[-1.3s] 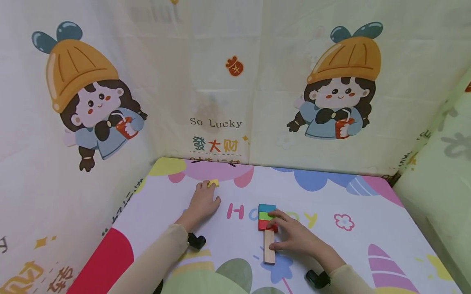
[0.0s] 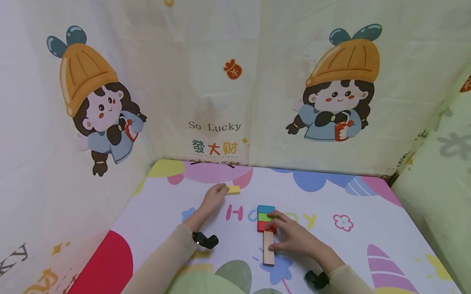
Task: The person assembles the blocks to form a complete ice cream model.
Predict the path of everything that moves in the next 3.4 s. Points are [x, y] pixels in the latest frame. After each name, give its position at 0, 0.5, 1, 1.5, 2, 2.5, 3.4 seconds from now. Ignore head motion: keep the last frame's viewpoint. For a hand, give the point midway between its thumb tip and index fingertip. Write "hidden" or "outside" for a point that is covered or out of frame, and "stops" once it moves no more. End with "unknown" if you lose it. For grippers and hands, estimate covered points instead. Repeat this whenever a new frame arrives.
yellow wooden block: [233, 190] [249, 194] [260, 197] [261, 197] [265, 197] [267, 202] hidden
left hand: [226, 188] [241, 192] [248, 193] [246, 193] [250, 194] [252, 198] unknown
right hand: [267, 243] [267, 244] [271, 231] [283, 195] [284, 196] [285, 202] unknown

